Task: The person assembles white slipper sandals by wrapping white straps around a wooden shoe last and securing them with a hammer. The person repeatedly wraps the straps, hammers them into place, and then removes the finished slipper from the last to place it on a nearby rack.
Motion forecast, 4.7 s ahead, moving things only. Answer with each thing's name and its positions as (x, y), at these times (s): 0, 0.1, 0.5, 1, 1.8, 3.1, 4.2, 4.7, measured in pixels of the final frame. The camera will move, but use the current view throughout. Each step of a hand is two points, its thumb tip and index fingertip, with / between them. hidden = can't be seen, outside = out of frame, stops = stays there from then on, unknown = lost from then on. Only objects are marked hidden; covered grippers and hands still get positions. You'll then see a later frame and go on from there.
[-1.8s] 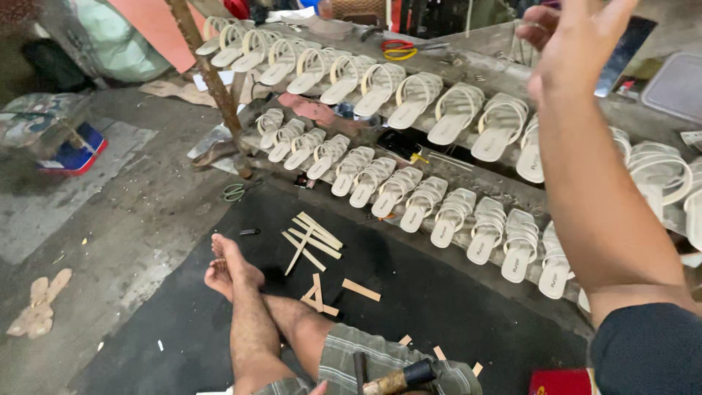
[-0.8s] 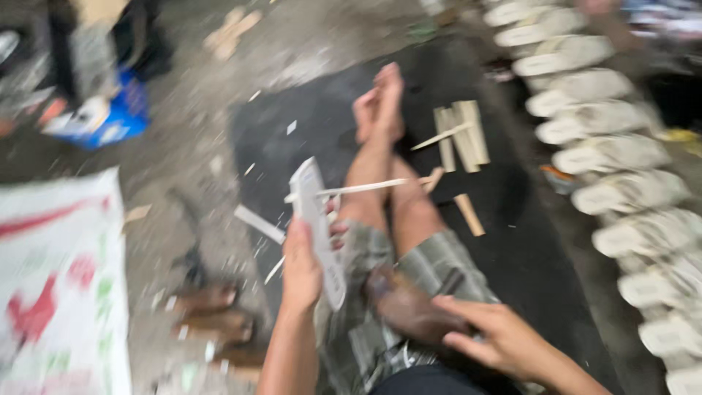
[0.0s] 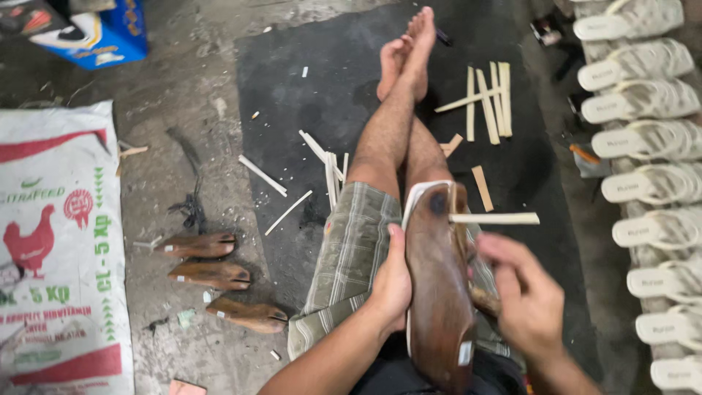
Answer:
white sandal insole with toe strap: (417, 197) (428, 219) (427, 242) (421, 253) (426, 260) (442, 302) (457, 319) (448, 258)
brown wooden shoe last: (439, 285) (444, 301) (439, 320) (437, 324) (445, 331) (455, 332) (463, 357) (464, 310)
left hand: (391, 227)/(456, 238) (396, 239)/(468, 255) (393, 258)/(474, 284) (443, 270)/(449, 250) (440, 314)/(417, 245) (432, 286)/(440, 281) (439, 315)/(508, 294) (448, 274)/(466, 249)
right hand: (493, 262)/(485, 241) (497, 238)/(490, 222) (486, 249)/(480, 236) (485, 262)/(480, 245) (487, 272)/(478, 244) (556, 271)/(554, 258) (564, 307)/(551, 286) (523, 260)/(512, 241)

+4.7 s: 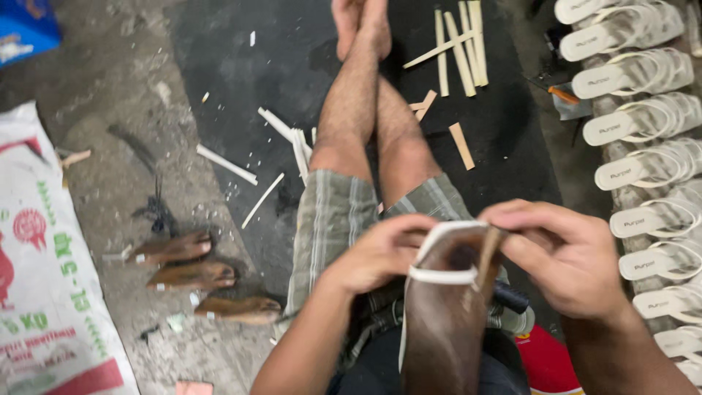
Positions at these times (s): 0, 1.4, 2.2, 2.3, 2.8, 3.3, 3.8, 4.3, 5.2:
white sandal insole with toe strap: (426, 247) (389, 175) (384, 233) (383, 237) (375, 281) (375, 280) (339, 358) (419, 258) (407, 287)
brown wooden shoe last: (448, 313) (400, 212) (409, 326) (410, 331) (361, 353) (360, 354) outside (436, 349) (437, 326)
wide white strap: (441, 53) (460, 87) (428, 364) (430, 370) outside outside outside outside (412, 363)
left hand: (427, 265)/(445, 229) (396, 221)/(398, 199) (396, 392)/(385, 253) (401, 394)/(388, 256) outside/(345, 286) outside/(343, 285) outside/(377, 382) outside/(387, 283) (367, 349)/(367, 364)
right hand: (507, 242)/(494, 222) (470, 100)/(479, 105) (489, 347)/(487, 333) (485, 353)/(479, 336) (419, 363)/(412, 367) (413, 361)/(407, 363) outside/(383, 374) (481, 273)/(435, 241) (445, 225)/(442, 232)

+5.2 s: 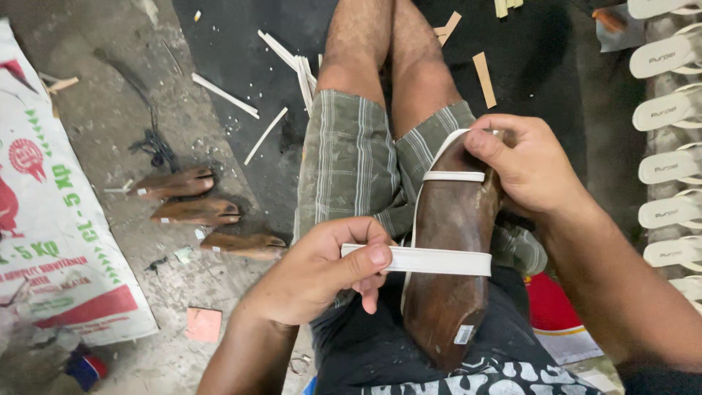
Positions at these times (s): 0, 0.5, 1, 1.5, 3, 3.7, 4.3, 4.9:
white sandal insole with toe strap: (422, 203) (463, 219) (516, 240) (559, 305) (413, 157) (417, 146) (435, 154) (430, 199)
brown wooden shoe last: (452, 241) (493, 253) (533, 276) (574, 362) (428, 232) (430, 252) (433, 265) (405, 281)
wide white strap: (433, 261) (478, 268) (507, 304) (522, 367) (420, 271) (427, 283) (427, 308) (413, 331)
thin white strap: (265, 135) (265, 135) (265, 135) (265, 135) (490, 95) (432, 205) (440, 212) (363, 250)
left hand: (385, 250)/(383, 267) (419, 257)/(432, 265) (447, 292)/(455, 292) (490, 342)/(550, 281) (433, 208)/(415, 163) (416, 183)/(431, 166) (441, 260)/(440, 172) (380, 288)/(392, 198)
right hand: (471, 135)/(464, 146) (551, 133)/(511, 147) (648, 154)/(579, 166) (670, 235)/(664, 242) (482, 124)/(458, 121) (511, 218)/(504, 201) (478, 239)/(479, 220) (456, 247)/(450, 233)

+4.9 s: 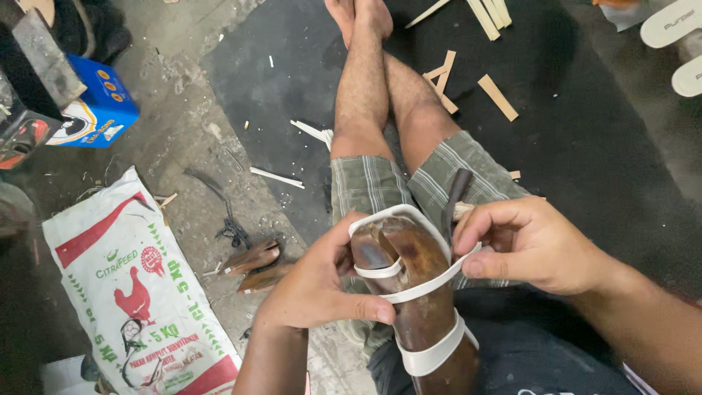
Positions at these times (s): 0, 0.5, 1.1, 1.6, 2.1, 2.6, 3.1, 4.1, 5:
white sandal insole with toe strap: (422, 225) (424, 237) (428, 262) (403, 212) (459, 217) (478, 232) (560, 292) hidden (424, 206)
brown wooden shoe last: (417, 307) (418, 314) (417, 326) (439, 299) (495, 270) (512, 278) (579, 338) hidden (456, 268)
wide white strap: (433, 355) (436, 368) (438, 375) (449, 355) (501, 300) (516, 304) (524, 367) hidden (461, 304)
thin white strap: (426, 287) (426, 305) (424, 328) (467, 281) (498, 235) (514, 238) (569, 331) hidden (468, 242)
thin white strap: (276, 178) (276, 178) (276, 178) (276, 178) (276, 178) (276, 178) (276, 178) (264, 175) (450, 100)
thin white strap: (276, 179) (276, 179) (276, 179) (276, 179) (276, 179) (276, 179) (276, 179) (257, 173) (377, 109)
left hand: (389, 316)/(393, 232) (389, 336)/(391, 242) (385, 347)/(389, 259) (429, 315)/(412, 220) (432, 250)/(425, 250) (436, 242)/(448, 246) (526, 295)/(570, 264) (293, 173)/(283, 170) (332, 192)/(325, 179)
right hand: (472, 265)/(463, 252) (476, 279)/(470, 266) (466, 284)/(459, 269) (479, 268)/(435, 232) (504, 135)/(496, 151) (543, 136)/(526, 157) outside/(615, 193) unknown

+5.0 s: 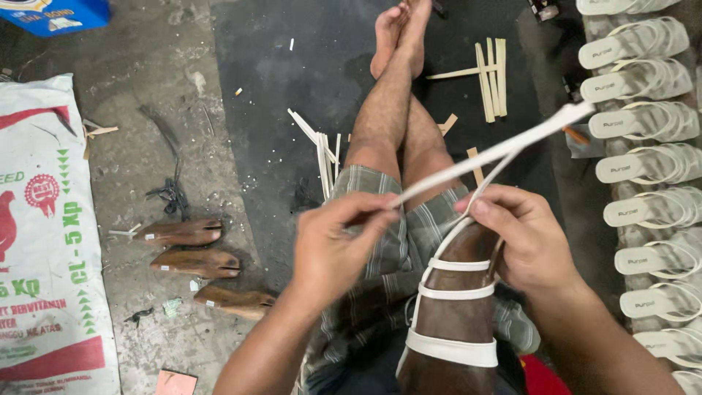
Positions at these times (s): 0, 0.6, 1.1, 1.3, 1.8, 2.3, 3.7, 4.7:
white sandal insole with toe strap: (441, 250) (444, 272) (430, 221) (432, 221) (433, 226) (421, 219) (451, 244) (411, 304)
brown wooden shoe last: (455, 316) (463, 329) (441, 316) (443, 312) (452, 309) (440, 302) (409, 305) (378, 337)
wide white strap: (452, 350) (461, 357) (446, 353) (449, 366) (454, 366) (445, 350) (406, 345) (373, 389)
thin white strap: (455, 293) (469, 299) (439, 288) (441, 293) (446, 296) (435, 284) (416, 283) (385, 345)
thin white strap: (496, 170) (510, 166) (442, 312) (415, 320) (411, 320) (557, 280) (406, 314) (380, 370)
thin white strap: (483, 159) (274, 233) stops
left hand: (379, 209)/(377, 194) (365, 243)/(347, 222) (443, 341)/(429, 281) (453, 350)/(428, 280) (459, 335)/(433, 275) (448, 326)/(424, 271) (387, 302)/(410, 271) (327, 317)/(378, 309)
right hand: (481, 207)/(467, 206) (499, 215)/(485, 215) (498, 302)/(489, 297) (483, 325)/(481, 326) (488, 325)/(495, 330) (543, 288)/(537, 271) (475, 328)/(471, 317) (442, 357)/(431, 347)

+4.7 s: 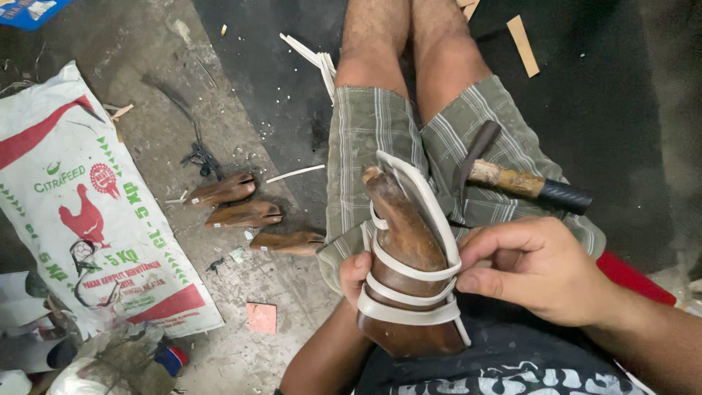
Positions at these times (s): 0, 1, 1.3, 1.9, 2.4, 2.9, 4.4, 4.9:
white sandal insole with toe strap: (439, 225) (484, 150) (483, 153) (518, 197) (544, 125) (474, 94) (463, 92) (464, 87)
brown wooden shoe last: (406, 263) (446, 257) (508, 233) (544, 238) (563, 179) (470, 68) (468, 69) hidden
hammer with wooden handle: (513, 182) (513, 182) (513, 182) (513, 182) (520, 163) (525, 151) (486, 106) (574, 128)
wide white strap: (406, 314) (454, 315) (517, 278) (545, 263) (479, 214) (439, 84) (439, 109) (442, 100)
thin white strap: (415, 271) (449, 241) (504, 213) (555, 196) (554, 157) (467, 80) hidden (493, 98)
thin white strap: (408, 297) (449, 283) (501, 248) (545, 234) (486, 150) hidden hidden (470, 104)
left hand: (348, 253)/(403, 235) (412, 266)/(433, 216) (491, 244)/(465, 203) (484, 218)/(494, 215) (520, 182)/(491, 133) (440, 100)/(432, 65) (411, 77)/(395, 72) (413, 70)/(387, 54)
right hand: (473, 279)/(460, 270) (491, 226)/(444, 151) (555, 118)/(517, 117) (660, 91)/(588, 124) (528, 196)/(535, 140) (531, 187)/(519, 176) (498, 129)/(485, 161) (524, 138)/(500, 152)

